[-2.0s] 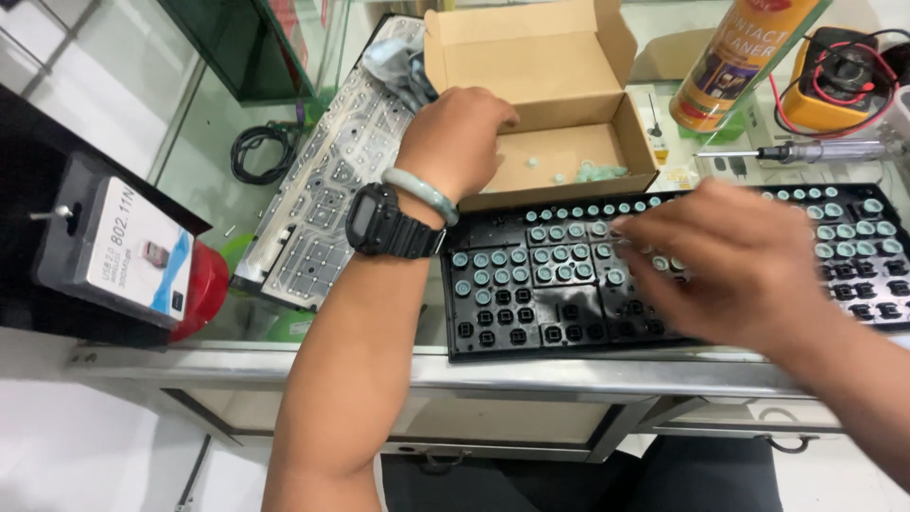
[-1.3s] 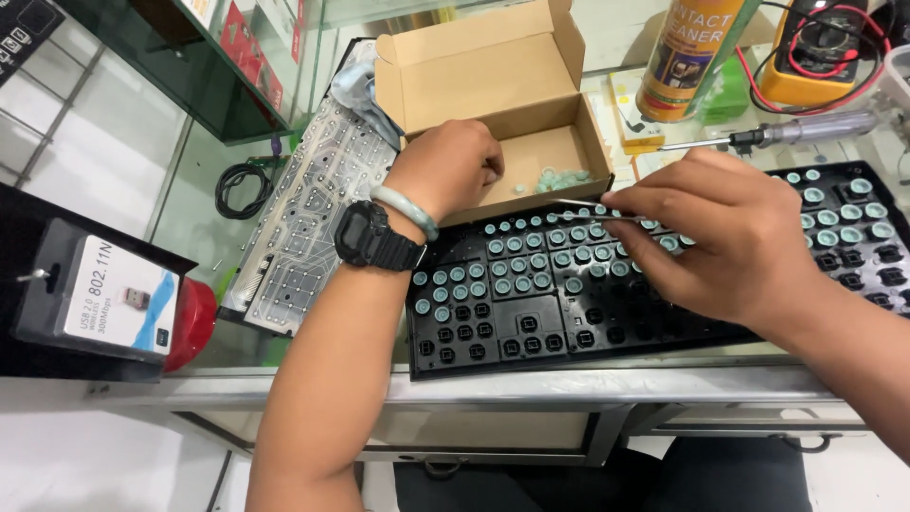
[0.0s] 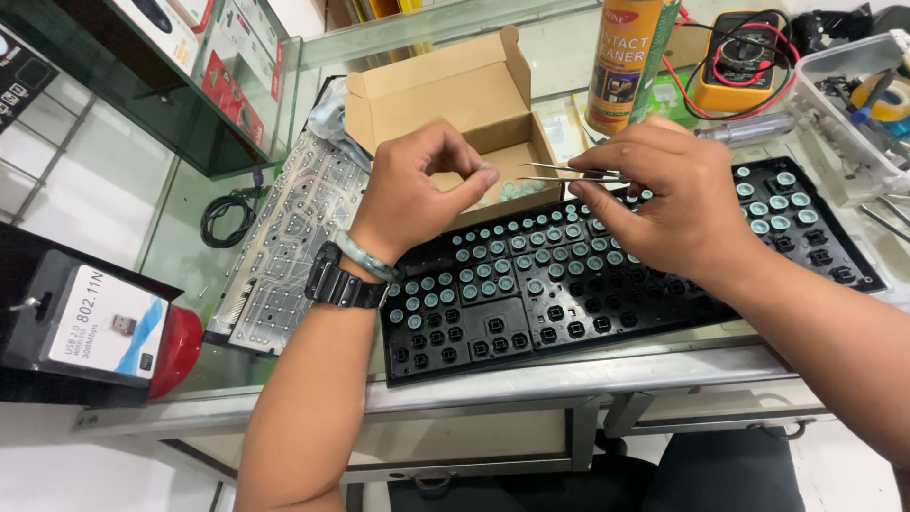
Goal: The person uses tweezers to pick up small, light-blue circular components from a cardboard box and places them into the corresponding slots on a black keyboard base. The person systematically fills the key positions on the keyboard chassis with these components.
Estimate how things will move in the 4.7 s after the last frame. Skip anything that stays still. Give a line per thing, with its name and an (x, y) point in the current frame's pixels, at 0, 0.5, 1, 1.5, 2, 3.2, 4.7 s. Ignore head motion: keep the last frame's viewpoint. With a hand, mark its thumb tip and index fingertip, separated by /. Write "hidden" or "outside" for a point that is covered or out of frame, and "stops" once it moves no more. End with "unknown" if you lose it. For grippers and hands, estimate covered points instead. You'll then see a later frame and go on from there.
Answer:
metal tweezers: (572, 174) (570, 175) (567, 180) (565, 185) (561, 190) (550, 197) (456, 308)
light-blue rubber dome: (485, 169) (444, 163) (453, 162) (462, 161) (475, 166) (505, 196) (417, 317)
left hand: (489, 174)/(472, 171) (442, 162)/(452, 154) (440, 157)/(456, 166) (462, 161)/(466, 140) (474, 163)/(486, 160) (503, 189)/(512, 193) (440, 163)/(426, 161)
right hand: (571, 181)/(578, 165) (571, 183)/(576, 167) (567, 188)/(572, 173) (566, 192)/(567, 175) (560, 199)/(564, 183) (559, 204)/(560, 194) (458, 306)/(455, 305)

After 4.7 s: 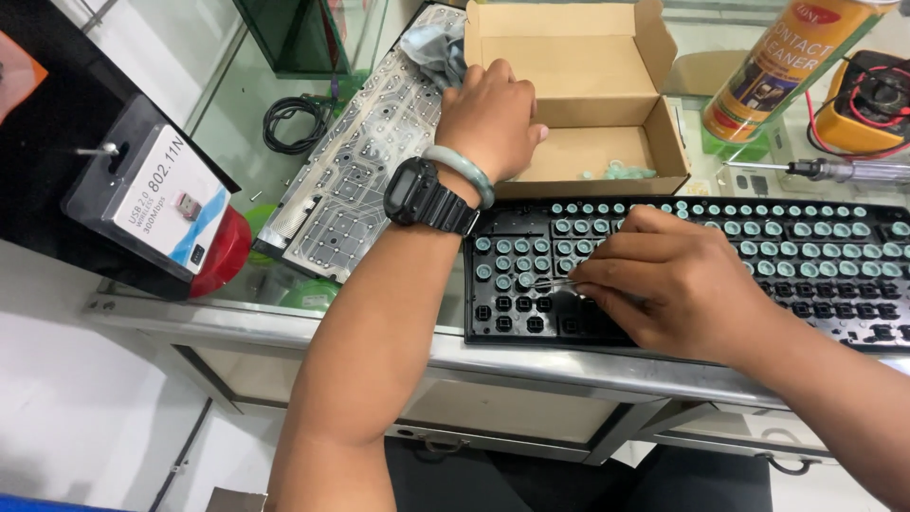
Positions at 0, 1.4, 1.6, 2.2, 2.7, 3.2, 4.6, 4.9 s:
metal tweezers: (572, 284) (765, 165) (750, 184) (745, 194) (739, 189) (743, 193) (730, 197) (737, 200)
left hand: (543, 127)/(525, 122) (573, 180)/(573, 170) (552, 181)/(558, 174) (553, 192)/(581, 169) (557, 171)/(578, 159) (549, 154)/(597, 149) (576, 149)/(625, 99) (580, 145)/(616, 105)
right hand: (575, 283)/(570, 281) (759, 168)/(775, 156) (745, 192)/(757, 177) (748, 206)/(753, 187) (744, 203)/(748, 184) (742, 208)/(748, 187) (729, 206)/(730, 188) (737, 203)/(736, 191)

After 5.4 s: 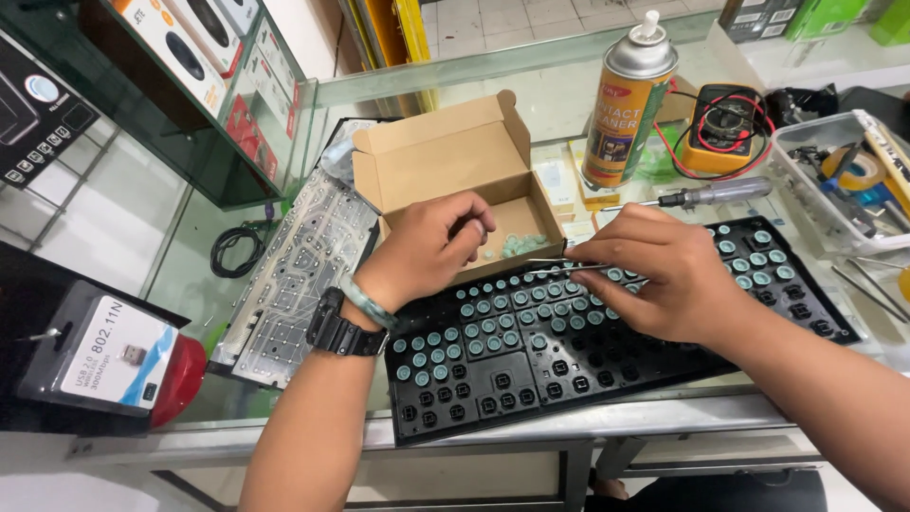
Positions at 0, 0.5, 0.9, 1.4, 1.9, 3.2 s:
left hand: (478, 221)/(490, 229) (504, 247)/(521, 245) (509, 251)/(528, 249) (503, 237)/(505, 241) (509, 234)/(525, 230) (513, 234)/(529, 207)

